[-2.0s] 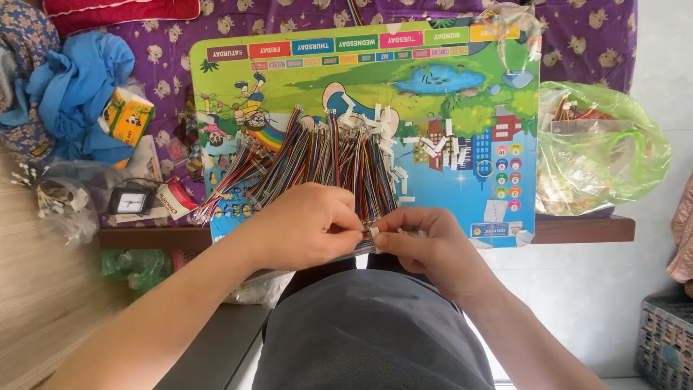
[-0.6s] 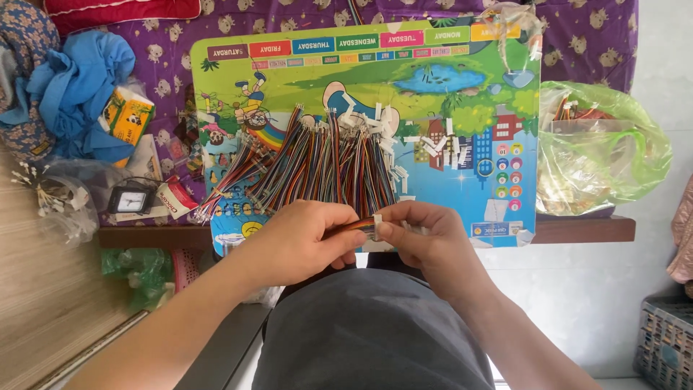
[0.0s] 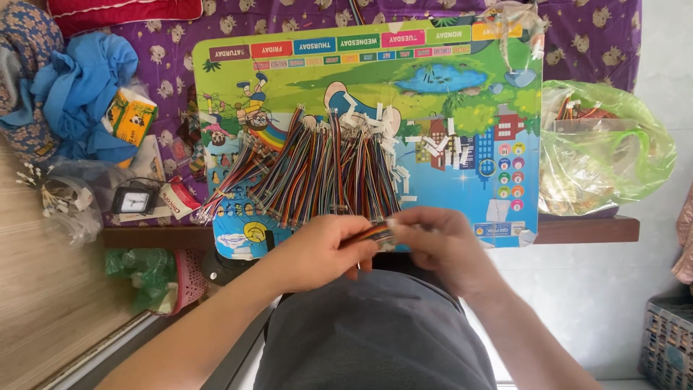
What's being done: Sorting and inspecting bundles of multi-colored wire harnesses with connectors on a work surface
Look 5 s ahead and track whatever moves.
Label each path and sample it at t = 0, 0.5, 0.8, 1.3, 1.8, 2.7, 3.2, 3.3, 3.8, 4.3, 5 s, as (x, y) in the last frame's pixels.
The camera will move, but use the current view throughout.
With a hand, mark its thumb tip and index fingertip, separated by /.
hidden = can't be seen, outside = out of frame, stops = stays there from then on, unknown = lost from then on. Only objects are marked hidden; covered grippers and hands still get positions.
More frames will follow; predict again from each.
multi-colored wire harness: (363, 236) (460, 202) stops
multi-colored wire harness: hidden hidden hidden (355, 188) (356, 178) (336, 189) (361, 244) (360, 244) (358, 255) (342, 251) (359, 239)
handful of white plastic connectors: (477, 225) (523, 223) (455, 225) hidden hidden hidden (432, 234) (435, 233) (437, 237) (427, 233) (418, 228)
left hand: (376, 247)/(375, 262) (417, 228)/(416, 211) (311, 211)/(302, 208) (315, 200)/(309, 204) (347, 219)/(340, 201) (350, 200)/(360, 199) (388, 214)/(391, 220) (388, 215)/(392, 216) (391, 226)/(396, 224) (390, 211)/(391, 219) (377, 244)/(383, 251)
right hand: (393, 231)/(385, 225) (507, 194)/(502, 196) (442, 199)/(432, 198) (353, 232)/(345, 236) (347, 246)/(350, 258) (357, 255)/(356, 262) (395, 180)/(406, 242) (395, 181)/(414, 248) (402, 181)/(413, 248) (388, 185)/(382, 190) (388, 210)/(381, 192)

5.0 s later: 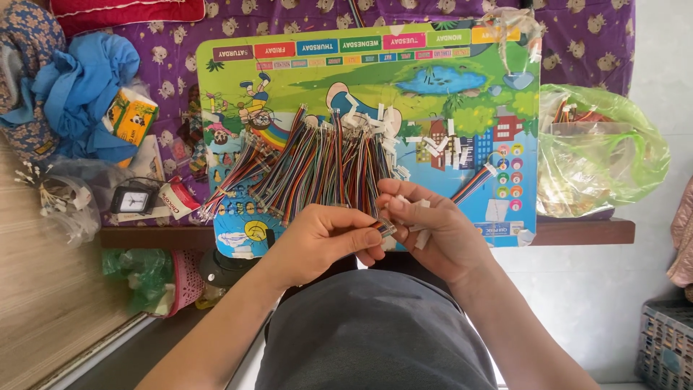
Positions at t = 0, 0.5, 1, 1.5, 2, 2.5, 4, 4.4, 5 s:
multi-colored wire harness: (363, 232) (363, 240) (351, 243) (351, 244) (320, 258) (321, 252) (347, 242) stops
handful of white plastic connectors: (420, 222) (415, 224) (413, 230) (409, 234) (425, 233) (425, 230) (408, 234) (407, 233) (400, 236)
left hand: (380, 236)/(386, 243) (379, 248)/(384, 249) (372, 239)/(376, 241) (370, 248)/(374, 251) (366, 256)/(369, 259) (364, 249)/(370, 254) (358, 245)/(363, 261) stops
right hand: (391, 204)/(383, 186) (386, 213)/(377, 190) (379, 217)/(373, 199) (372, 246)/(365, 233) (389, 248)/(378, 233) (390, 246)/(383, 229) (375, 241)/(373, 234) (375, 239)/(372, 230) (371, 240)/(370, 236)

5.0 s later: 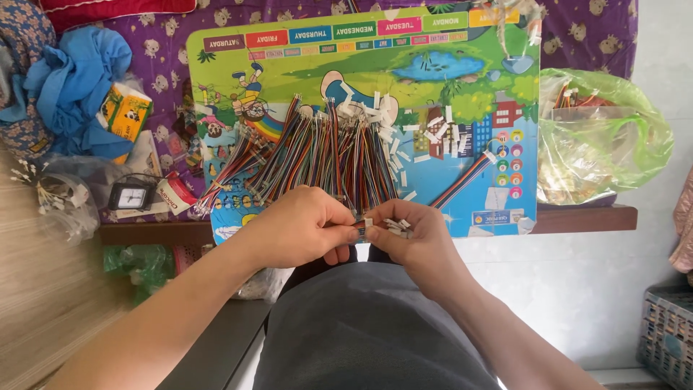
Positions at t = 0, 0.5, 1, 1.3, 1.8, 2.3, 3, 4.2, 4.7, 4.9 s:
multi-colored wire harness: (344, 231) (345, 223) (405, 218) (439, 179) stops
multi-colored wire harness: hidden hidden hidden hidden hidden (318, 178) (313, 192) (341, 241) (342, 245) (345, 248)
handful of white plastic connectors: (397, 226) (406, 220) (489, 209) (528, 204) (407, 222) (379, 239) (348, 251) (419, 201) (426, 201) (431, 200)
left hand: (357, 235)/(358, 255) (360, 225)/(358, 239) (386, 235)/(382, 248) (409, 205)/(410, 199) (301, 183)/(296, 185) (291, 197)/(284, 203) (306, 230)/(298, 247) (379, 201)/(381, 213) (383, 216)/(379, 231) (381, 217)/(384, 228)
right hand: (368, 231)/(366, 227) (375, 224)/(375, 218) (457, 206)/(449, 195) (533, 167)/(525, 178) (391, 192)/(377, 195) (352, 210)/(344, 221) (317, 227)/(309, 240) (365, 188)/(359, 173) (364, 202)/(358, 194) (372, 195)/(363, 198)

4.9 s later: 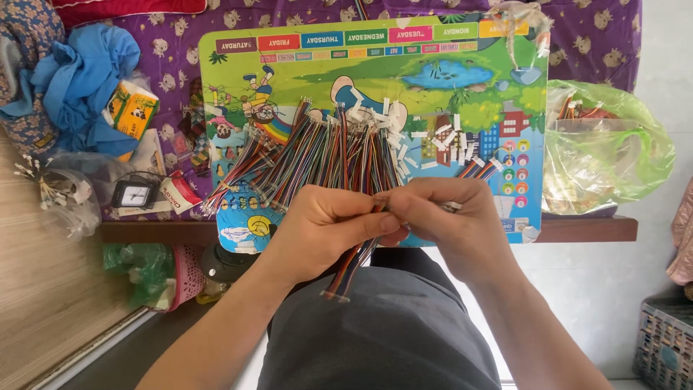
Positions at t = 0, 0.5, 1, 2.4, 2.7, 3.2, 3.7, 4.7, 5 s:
multi-colored wire harness: (357, 251) (345, 254) (356, 231) (357, 245) (322, 263) (324, 261) (318, 259) (337, 258) (341, 252)
handful of white plastic connectors: (448, 207) (440, 206) (419, 228) hidden (423, 231) (429, 235) (425, 234) (416, 240) (417, 240)
left hand: (399, 222)/(401, 233) (391, 207)/(396, 220) (373, 230)/(381, 238) (379, 253)/(380, 262) (373, 256)/(370, 264) (372, 259)/(371, 266) (368, 254)/(369, 261) stops
right hand: (389, 199)/(379, 203) (390, 187)/(382, 194) (398, 216)/(380, 200) (382, 246)/(371, 239) (392, 246)/(383, 237) (393, 251)/(384, 239) (392, 247)/(384, 235) (386, 252)/(379, 244) (385, 253)/(379, 243)

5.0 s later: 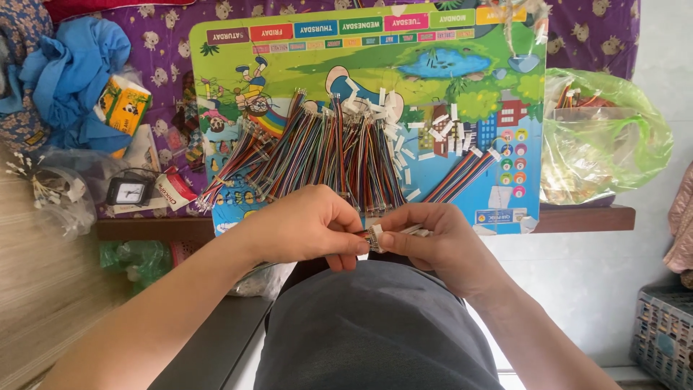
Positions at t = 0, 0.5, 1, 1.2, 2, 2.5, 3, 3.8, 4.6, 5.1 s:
multi-colored wire harness: (338, 245) (337, 246) (316, 258) (340, 244) (339, 252) (346, 244) (344, 231) (392, 220) (472, 158) (472, 158)
left hand: (362, 248)/(365, 257) (365, 248)/(366, 256) (367, 239)/(372, 256) (363, 239)/(363, 258) (362, 226)/(364, 242) (363, 234)/(363, 254) (364, 230)/(363, 254) (385, 225)/(383, 238) (345, 193)/(339, 200) (359, 212)/(368, 199)
right hand: (382, 244)/(376, 234) (376, 242)/(372, 233) (378, 234)/(374, 226) (377, 235)/(374, 227) (377, 238)/(370, 229) (377, 228)/(372, 221) (376, 232)/(371, 225) (501, 194)/(492, 193) (371, 193)/(359, 208) (358, 231)/(349, 231)

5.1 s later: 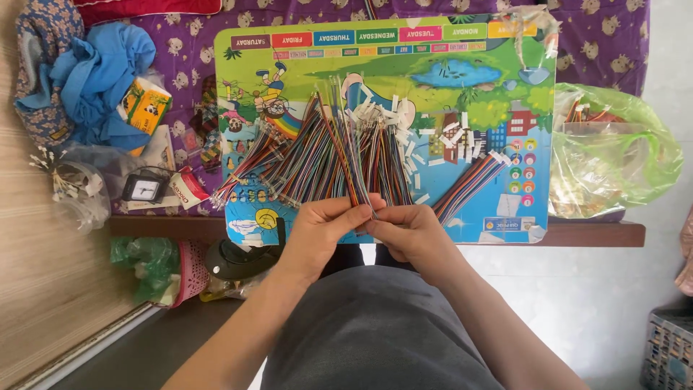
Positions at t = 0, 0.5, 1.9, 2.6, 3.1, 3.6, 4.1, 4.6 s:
multi-colored wire harness: (346, 157) (352, 157) (365, 233) (366, 231) (358, 216) (375, 191) (365, 196) (365, 232)
left hand: (371, 206)/(379, 195) (389, 205)/(391, 209) (404, 214)/(400, 218) (404, 193)/(412, 208) (397, 183)/(401, 194) (394, 179)/(400, 188) (380, 202)/(387, 204) (391, 237)/(396, 239)
right hand: (368, 227)/(359, 227) (376, 230)/(370, 236) (404, 166)/(386, 188) (388, 161)/(378, 175) (419, 151)/(389, 166) (401, 156)/(384, 169) (401, 184)/(389, 181) (380, 211)/(377, 211)

